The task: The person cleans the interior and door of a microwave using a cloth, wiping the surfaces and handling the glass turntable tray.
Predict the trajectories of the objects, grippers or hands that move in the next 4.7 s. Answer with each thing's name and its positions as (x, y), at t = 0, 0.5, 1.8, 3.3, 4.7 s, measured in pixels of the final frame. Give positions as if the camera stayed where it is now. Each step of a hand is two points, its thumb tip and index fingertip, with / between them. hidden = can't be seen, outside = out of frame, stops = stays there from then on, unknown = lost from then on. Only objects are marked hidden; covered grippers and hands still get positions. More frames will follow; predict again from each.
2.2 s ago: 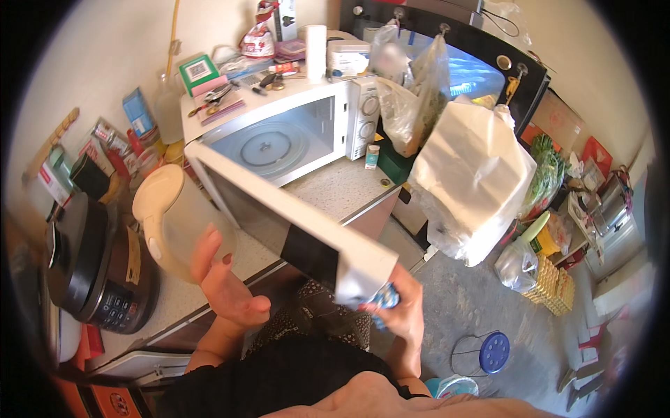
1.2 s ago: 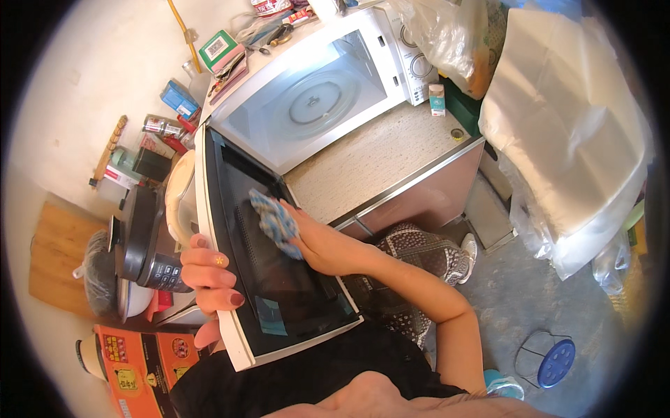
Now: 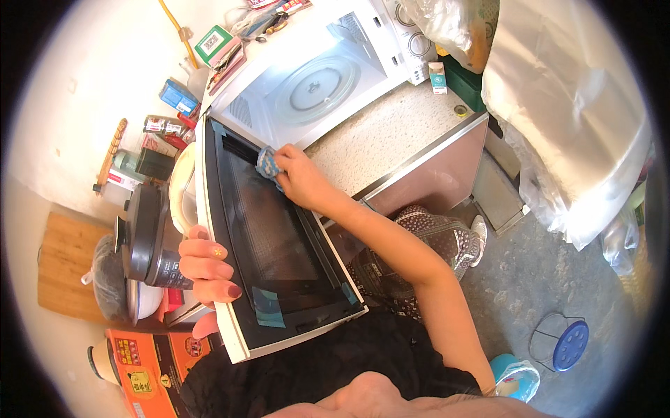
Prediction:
blue and white striped cloth: (269, 165) (270, 169) (340, 102) (294, 144) (320, 138)
microwave door: (270, 235) (268, 228) (244, 233) (241, 238) (210, 235)
left hand: (194, 339)/(237, 293) (201, 338)/(246, 291) (203, 342)/(251, 294) (203, 337)/(254, 294) (201, 336)/(258, 297)
right hand: (283, 173)/(278, 169) (282, 182)/(282, 175) (339, 117)/(339, 110) (294, 160)/(288, 153) (311, 129)/(313, 128)

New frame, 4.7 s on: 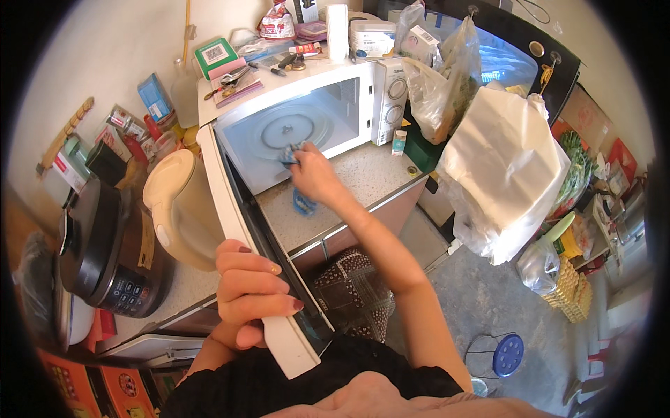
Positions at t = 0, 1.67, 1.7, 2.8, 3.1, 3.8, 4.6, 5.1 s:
blue and white striped cloth: (297, 172) (263, 159) (260, 165) (234, 131) (253, 206) (249, 208) (254, 193) (229, 113)
microwave door: (256, 238) (292, 242) (290, 245) (275, 246) (275, 256) (268, 264) (263, 254) (260, 250)
left hand: (246, 353)/(297, 305) (242, 364)/(285, 304) (243, 358)/(286, 298) (210, 377)/(268, 328) (202, 373)/(255, 325) (203, 361)/(261, 318) (229, 359)/(287, 301) (233, 348)/(244, 279)
right hand: (293, 163)/(292, 162) (251, 174)/(245, 166) (258, 176)/(252, 168) (227, 140)/(227, 128) (244, 224)/(236, 216) (248, 240)/(231, 209) (255, 219)/(237, 196) (225, 133)/(216, 115)

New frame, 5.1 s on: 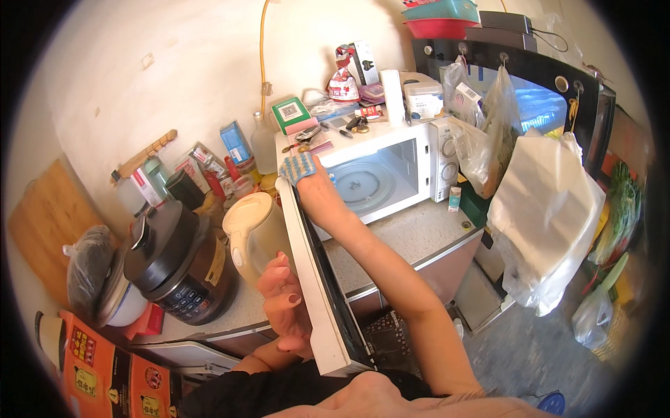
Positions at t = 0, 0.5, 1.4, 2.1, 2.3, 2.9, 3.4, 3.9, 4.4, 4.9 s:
blue and white striped cloth: (299, 168) (317, 183) (301, 165) (295, 161) (302, 169) (333, 255) (363, 329) (339, 267) (293, 159) (307, 183)
microwave door: (316, 277) (306, 269) (299, 267) (303, 270) (302, 273) (309, 288) (297, 280) (294, 281) (296, 271) (296, 272)
left hand: (276, 351)/(299, 297) (283, 348)/(305, 297) (279, 347)/(313, 297) (274, 348)/(305, 293) (271, 346)/(299, 291) (259, 354)/(271, 289) (258, 347)/(291, 293) (255, 349)/(277, 294) (268, 354)/(315, 313) (262, 351)/(312, 311)
right hand: (296, 185)/(288, 169) (314, 193)/(311, 187) (309, 175)/(290, 168) (312, 170)/(288, 163) (313, 180)/(289, 171) (335, 264)/(308, 256) (351, 353)/(336, 322) (343, 273)/(302, 273) (310, 167)/(286, 159) (316, 194)/(291, 186)

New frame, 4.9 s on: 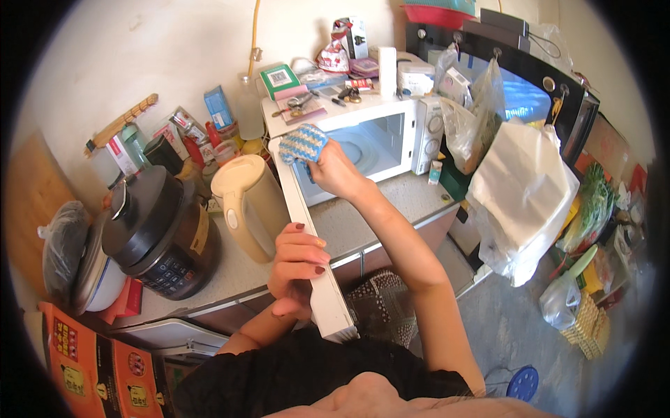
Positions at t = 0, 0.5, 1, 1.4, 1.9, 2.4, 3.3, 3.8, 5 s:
blue and white striped cloth: (303, 145) (358, 272) (377, 227) (322, 179) (383, 188) (387, 165) (447, 344) (400, 376) hidden
microwave door: (304, 230) (306, 234) (317, 239) (320, 238) (321, 240) (319, 247) (319, 263) (340, 260) (416, 177)
left hand: (271, 317)/(318, 270) (263, 317)/(307, 271) (262, 321)/(309, 272) (262, 329)/(303, 283) (268, 324)/(304, 277) (262, 324)/(299, 275) (235, 308)/(274, 252) (272, 317)/(300, 259) (406, 184)/(406, 154)
right hand: (310, 157)/(286, 147) (353, 287)/(329, 278) (381, 212)/(376, 206) (315, 195)/(314, 191) (385, 204)/(384, 202) (380, 179)/(383, 170) (466, 327)/(462, 339) (402, 359)/(404, 361) (384, 386)/(386, 388)

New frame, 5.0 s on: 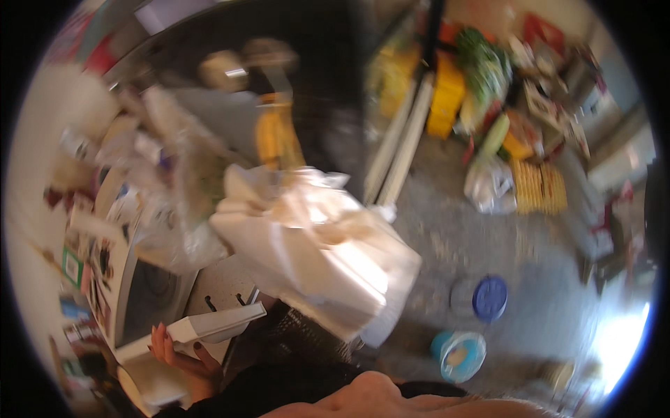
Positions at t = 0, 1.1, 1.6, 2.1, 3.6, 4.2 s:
microwave door: (194, 332) (188, 328) (202, 359) (206, 367) (169, 335) (159, 345)
left hand: (193, 346)/(166, 337) (177, 351)/(152, 333) (203, 378)/(175, 356) (225, 399)/(190, 362) (217, 347)/(187, 328) (212, 341)/(192, 323)
right hand: (359, 368)/(363, 365) (374, 358)/(380, 353) (381, 358)/(389, 351) (389, 354)/(395, 348) unknown

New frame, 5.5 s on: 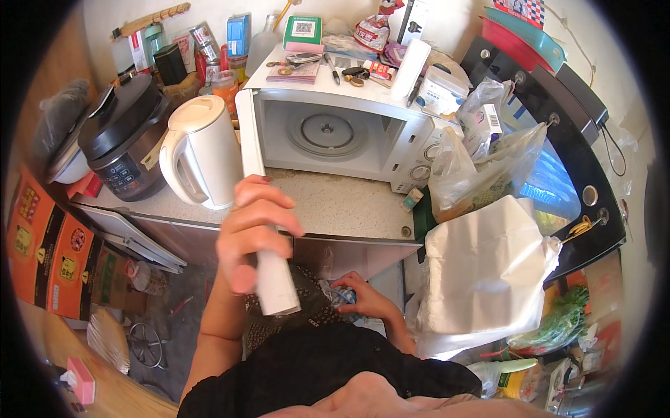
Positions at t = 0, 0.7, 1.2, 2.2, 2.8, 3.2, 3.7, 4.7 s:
blue and white striped cloth: (338, 295) (231, 267) (331, 170) (365, 157) (356, 160) (373, 161) (380, 163) (365, 162)
microwave door: (259, 188) (214, 202) stops
glass turntable tray: (328, 132) (328, 132) (328, 132) (328, 135) (328, 134) (321, 140) (313, 213) (306, 224)
left hand: (236, 296)/(281, 249) (254, 410)/(249, 403) (274, 194)/(268, 182) (303, 140)/(290, 141) (313, 131)/(315, 133) (304, 150)/(300, 145) (288, 236)/(286, 231) (284, 251)/(282, 247)
right hand: (339, 305)/(335, 287) (234, 280)/(227, 265) (333, 164)/(345, 146) (378, 162)/(380, 140) (361, 170)/(365, 152) (380, 168)/(388, 154) (391, 164)/(395, 142) (363, 180)/(354, 163)

